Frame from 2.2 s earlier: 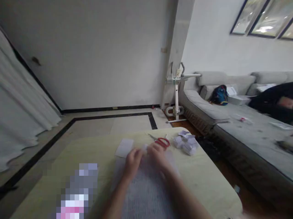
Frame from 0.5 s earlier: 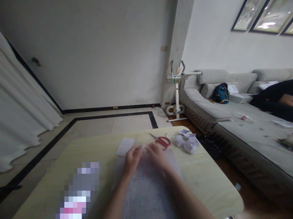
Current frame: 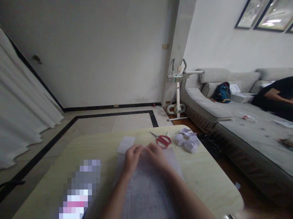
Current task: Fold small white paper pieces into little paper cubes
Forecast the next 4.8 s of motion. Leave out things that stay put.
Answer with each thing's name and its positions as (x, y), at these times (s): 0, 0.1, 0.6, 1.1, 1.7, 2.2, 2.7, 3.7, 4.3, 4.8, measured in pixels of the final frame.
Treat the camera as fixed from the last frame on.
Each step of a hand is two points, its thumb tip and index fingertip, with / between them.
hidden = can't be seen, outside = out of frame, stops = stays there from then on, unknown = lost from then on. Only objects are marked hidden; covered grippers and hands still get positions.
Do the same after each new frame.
left hand: (143, 146)/(144, 149) (142, 145)/(144, 149) (143, 146)/(143, 146) (145, 149)/(145, 141) (147, 148)/(147, 143) (146, 148)/(146, 142) (142, 149)/(144, 142) (141, 147)/(144, 145) (141, 147)/(144, 146) (144, 147)/(142, 143)
right hand: (145, 148)/(148, 153) (146, 148)/(148, 152) (146, 146)/(148, 152) (147, 146)/(147, 153) (148, 147)/(146, 145) (147, 146)/(145, 144) (147, 147)/(145, 143) (147, 150)/(145, 149) (148, 149)/(145, 150) (146, 146)/(145, 147)

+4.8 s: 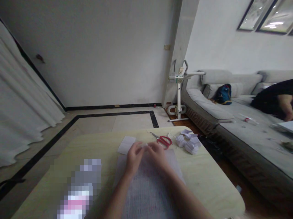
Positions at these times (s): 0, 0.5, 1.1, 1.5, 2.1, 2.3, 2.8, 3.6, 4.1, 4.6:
left hand: (145, 147)/(142, 143) (147, 148)/(148, 151) (149, 150)/(149, 153) (147, 149)/(148, 151) (147, 151)/(148, 152) (148, 150)/(149, 151) (146, 149)/(146, 151) (144, 147)/(143, 147) stops
right hand: (147, 147)/(146, 147) (149, 146)/(148, 148) (150, 145)/(149, 148) (151, 144)/(150, 148) (148, 147)/(148, 149) (149, 148)/(149, 150) (149, 147)/(150, 150) (146, 148)/(146, 151) (148, 147)/(147, 150) (144, 149)/(146, 154)

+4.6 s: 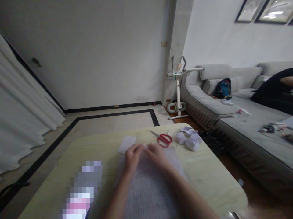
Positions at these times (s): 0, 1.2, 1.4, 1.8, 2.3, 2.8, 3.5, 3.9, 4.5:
left hand: (143, 146)/(144, 146) (148, 149)/(148, 154) (148, 150)/(149, 154) (146, 148)/(146, 154) (144, 145)/(144, 149) (145, 147)/(146, 147) stops
right hand: (144, 148)/(146, 153) (150, 146)/(151, 150) (150, 146)/(152, 150) (148, 145)/(149, 150) (146, 148)/(148, 154) (149, 146)/(147, 147) stops

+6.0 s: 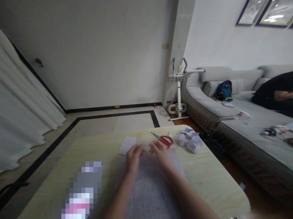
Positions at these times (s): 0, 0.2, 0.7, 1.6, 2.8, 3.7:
left hand: (143, 145)/(144, 148) (143, 145)/(143, 149) (143, 145)/(144, 149) (148, 149)/(148, 152) (146, 149)/(148, 154) (150, 151)/(149, 157)

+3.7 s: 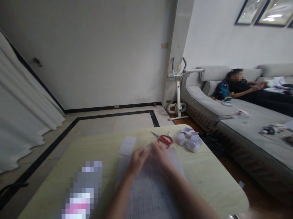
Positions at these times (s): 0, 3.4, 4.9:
small folded white paper strip: (149, 147) (146, 142) (145, 142)
left hand: (150, 151)/(149, 156) (144, 146)/(145, 153) (144, 146)/(144, 151)
right hand: (152, 144)/(153, 151) (97, 217)/(94, 214) unknown

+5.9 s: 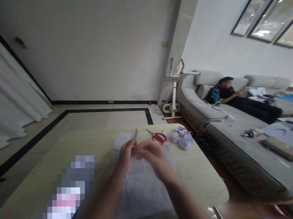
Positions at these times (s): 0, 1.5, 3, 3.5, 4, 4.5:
small folded white paper strip: (136, 135) (141, 145) (135, 143) (135, 143) (137, 142) (139, 143)
left hand: (134, 139)/(137, 145) (140, 143)/(139, 149) (137, 142)/(138, 143) (138, 142)/(137, 142) (135, 140)/(136, 141) (138, 142)/(138, 139)
right hand: (138, 148)/(136, 150) (145, 144)/(144, 147) unknown

